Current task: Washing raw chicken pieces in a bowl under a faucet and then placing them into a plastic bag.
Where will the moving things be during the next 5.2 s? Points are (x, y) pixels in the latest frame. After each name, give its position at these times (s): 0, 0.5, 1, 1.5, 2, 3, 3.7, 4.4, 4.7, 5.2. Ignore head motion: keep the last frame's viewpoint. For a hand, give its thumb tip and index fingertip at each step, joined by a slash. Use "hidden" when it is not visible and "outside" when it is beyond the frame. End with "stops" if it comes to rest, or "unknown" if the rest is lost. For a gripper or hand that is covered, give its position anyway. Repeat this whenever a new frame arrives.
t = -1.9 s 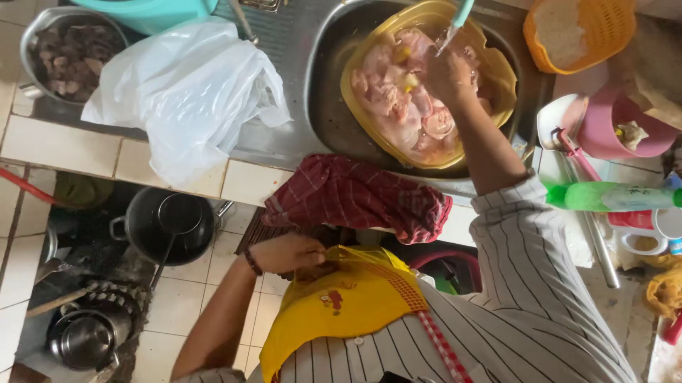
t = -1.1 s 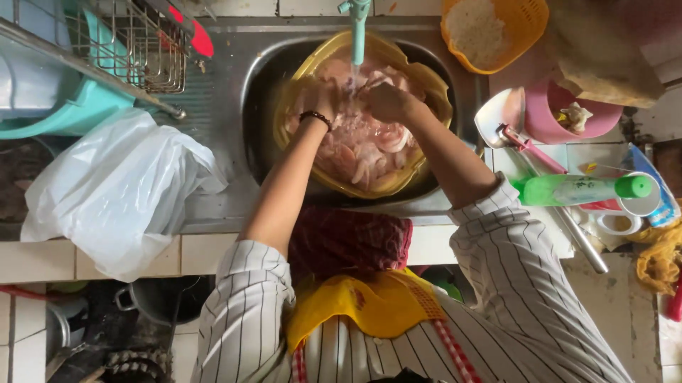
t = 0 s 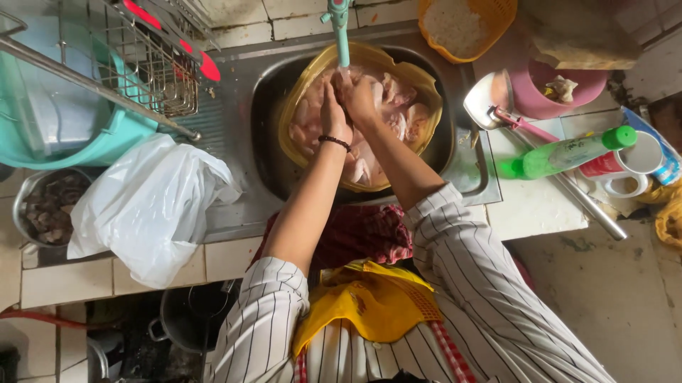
yellow plastic bowl: (360, 117) (360, 117) (360, 117) (360, 117) (360, 117) (360, 117) (360, 117) (360, 117) (371, 137) (364, 154)
pile of raw chicken pieces: (364, 122) (364, 122) (364, 122) (364, 122) (364, 122) (364, 122) (364, 122) (375, 134) (373, 145) (360, 159)
left hand: (334, 80)/(350, 84) (339, 68)/(353, 76) (335, 77)/(348, 85) (337, 83)/(350, 91) (345, 86)/(344, 88) (357, 79)/(370, 83) (343, 87)/(324, 72) (372, 190)/(366, 158) (335, 135)/(316, 140) (354, 113)/(342, 126)
right hand: (342, 72)/(336, 92) (339, 67)/(340, 62) (341, 82)/(336, 83) (339, 68)/(336, 72) (360, 77)/(355, 72) (377, 73)/(365, 88) (358, 73)/(349, 74) (485, 143)/(487, 146) (422, 145)/(423, 147) (382, 125)/(380, 130)

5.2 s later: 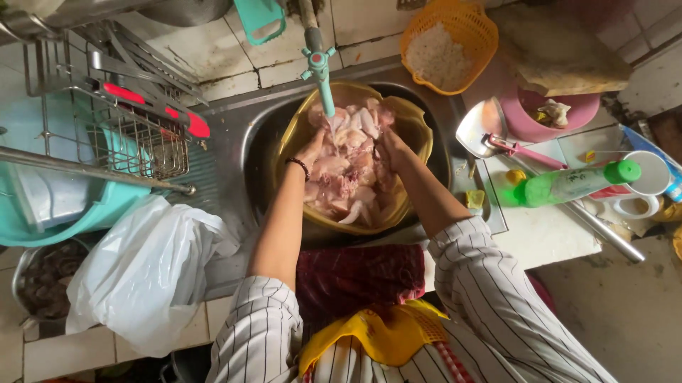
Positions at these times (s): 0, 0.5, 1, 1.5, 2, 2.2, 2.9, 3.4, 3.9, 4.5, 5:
yellow plastic bowl: (354, 157) (353, 154) (355, 154) (348, 147) (336, 153) (336, 153) (336, 153) (350, 163) (347, 151) stops
pile of raw chicken pieces: (350, 162) (350, 159) (349, 161) (348, 156) (346, 156) (348, 155) (355, 175) (352, 174) (354, 162) (348, 162) (343, 148)
left hand: (338, 119)/(330, 133) (299, 140)/(297, 146) (327, 115)/(331, 126) (305, 152)/(312, 154) (322, 136)/(308, 133) (334, 139)/(320, 130) (333, 137)/(329, 129) (303, 164)/(298, 175) (340, 142)/(338, 141) (322, 152)/(328, 167) (340, 137)/(333, 129)
right hand: (367, 127)/(367, 133) (388, 114)/(392, 121) (355, 135)/(351, 143) (384, 141)/(385, 157) (349, 124)/(354, 143) (348, 119)/(360, 123) (356, 118)/(352, 120) (395, 138)/(393, 138) (347, 126)/(354, 132) (378, 151)/(376, 165) (343, 100)/(340, 107)

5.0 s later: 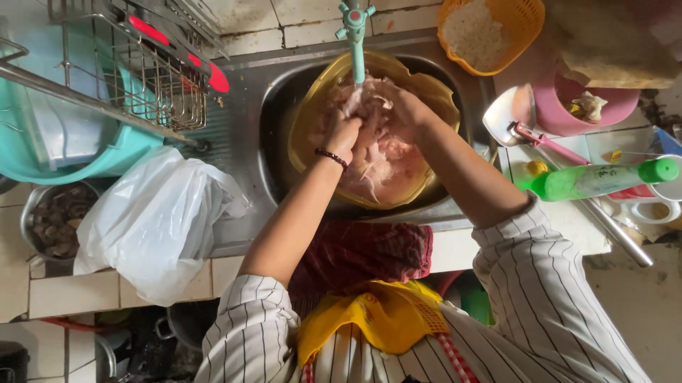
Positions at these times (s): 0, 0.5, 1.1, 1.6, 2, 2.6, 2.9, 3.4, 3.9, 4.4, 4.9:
yellow plastic bowl: (374, 130) (374, 130) (368, 144) (373, 152) (373, 155) (379, 143) (387, 139) (396, 122) stops
pile of raw chicken pieces: (368, 133) (365, 133) (365, 146) (366, 150) (366, 163) (373, 150) (382, 144) (384, 132) (398, 113) (321, 157) (321, 157)
red checked cloth: (362, 253) (362, 253) (362, 253) (362, 253) (362, 253) (362, 253) (362, 253) (362, 253) (362, 253) (507, 276) (499, 284)
left hand: (364, 121)/(357, 110) (345, 121)/(346, 121) (336, 121)/(335, 118) (359, 131)/(357, 122) (341, 145)/(321, 141) (360, 114)/(358, 97) (339, 126)/(327, 122) (362, 92)/(351, 91) (372, 129)/(371, 133) (409, 187)/(422, 182) (425, 216)/(433, 198)
right hand: (375, 81)/(370, 89) (408, 114)/(394, 120) (405, 116)/(400, 104) (376, 117)/(375, 113) (407, 140)/(400, 135) (370, 118)/(364, 120) (414, 120)/(415, 119) (376, 108)/(369, 118) (400, 148)/(405, 127) (411, 214)/(432, 193) (426, 269)/(432, 247)

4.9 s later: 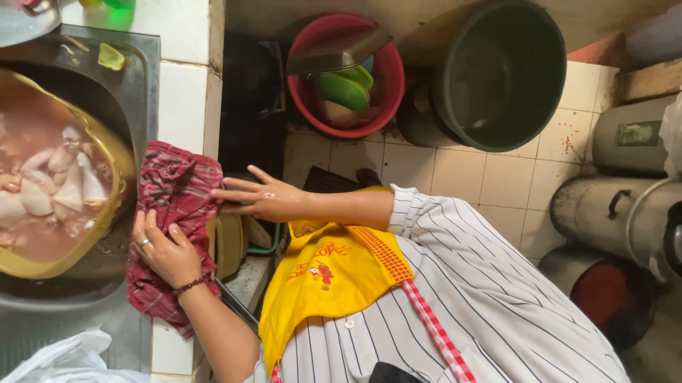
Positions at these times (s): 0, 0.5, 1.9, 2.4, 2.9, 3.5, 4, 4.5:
yellow plastic bowl: (43, 173) (43, 173) (43, 173) (43, 173) (43, 173) (109, 267) (95, 308) (80, 313)
pile of raw chicken pieces: (45, 181) (45, 181) (45, 181) (45, 181) (45, 181) (45, 181) (173, 240) (170, 240)
red checked cloth: (176, 229) (81, 297) (212, 319) stops
left hand: (171, 220)/(152, 207) (119, 254)/(73, 251) outside outside (124, 377)/(117, 380) (136, 333)/(135, 342) outside outside
right hand: (258, 208)/(223, 207) (317, 194)/(308, 180) unknown

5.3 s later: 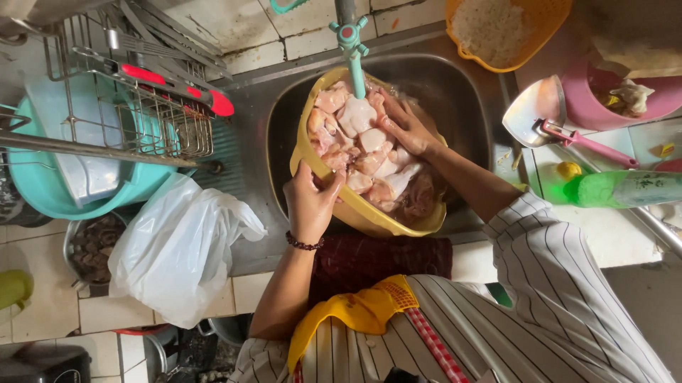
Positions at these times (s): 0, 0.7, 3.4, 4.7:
yellow plastic bowl: (369, 151) (380, 153) (315, 129) (315, 129)
pile of raw chicken pieces: (370, 146) (393, 137) (313, 130) (327, 126)
left hand: (343, 172)/(327, 171) (393, 168)/(372, 174) (175, 278)/(168, 275) (183, 297)/(125, 293)
right hand: (378, 120)/(376, 90) (402, 114)/(394, 90) (333, 145)/(323, 142) (427, 78)/(418, 62)

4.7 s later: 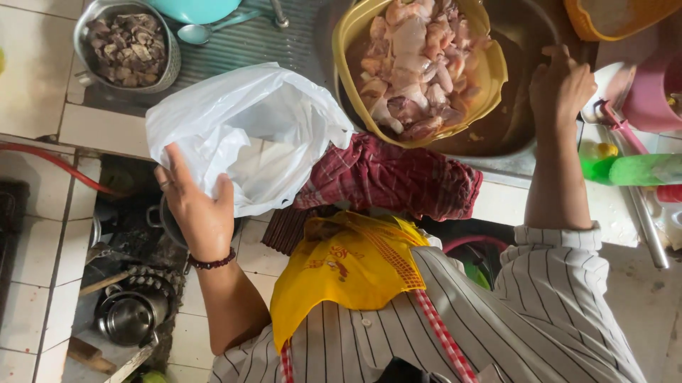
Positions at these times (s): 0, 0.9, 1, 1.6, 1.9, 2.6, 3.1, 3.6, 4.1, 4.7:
white plastic bag: (247, 136) (253, 146) (254, 147) (268, 145) (270, 150) (244, 159) (241, 145) (238, 152) (226, 154) (220, 166)
handful of raw chicken with trailing skin: (410, 43) (397, 44) (413, 35) (454, 21) (358, 66) (245, 145) stops
handful of raw chicken pieces: hidden hidden hidden hidden hidden hidden (378, 81) (378, 73) outside (385, 19)
left hand: (222, 181)/(171, 148) (221, 183)/(180, 142) (223, 182)/(181, 142) (226, 170)/(190, 133) (229, 173)/(197, 138) (178, 184)/(156, 154) (189, 179)/(177, 160) (205, 208)/(221, 183) (196, 201)/(172, 183) (167, 194)/(170, 184)
right hand: (537, 69)/(538, 49) (403, 76)/(418, 53) (417, 60)/(425, 42) (475, 15)/(473, 7) (433, 25)/(424, 26) (317, 123)/(298, 115) (370, 107)/(355, 76) (359, 89)/(362, 79) (447, 13)/outside (378, 16)/outside

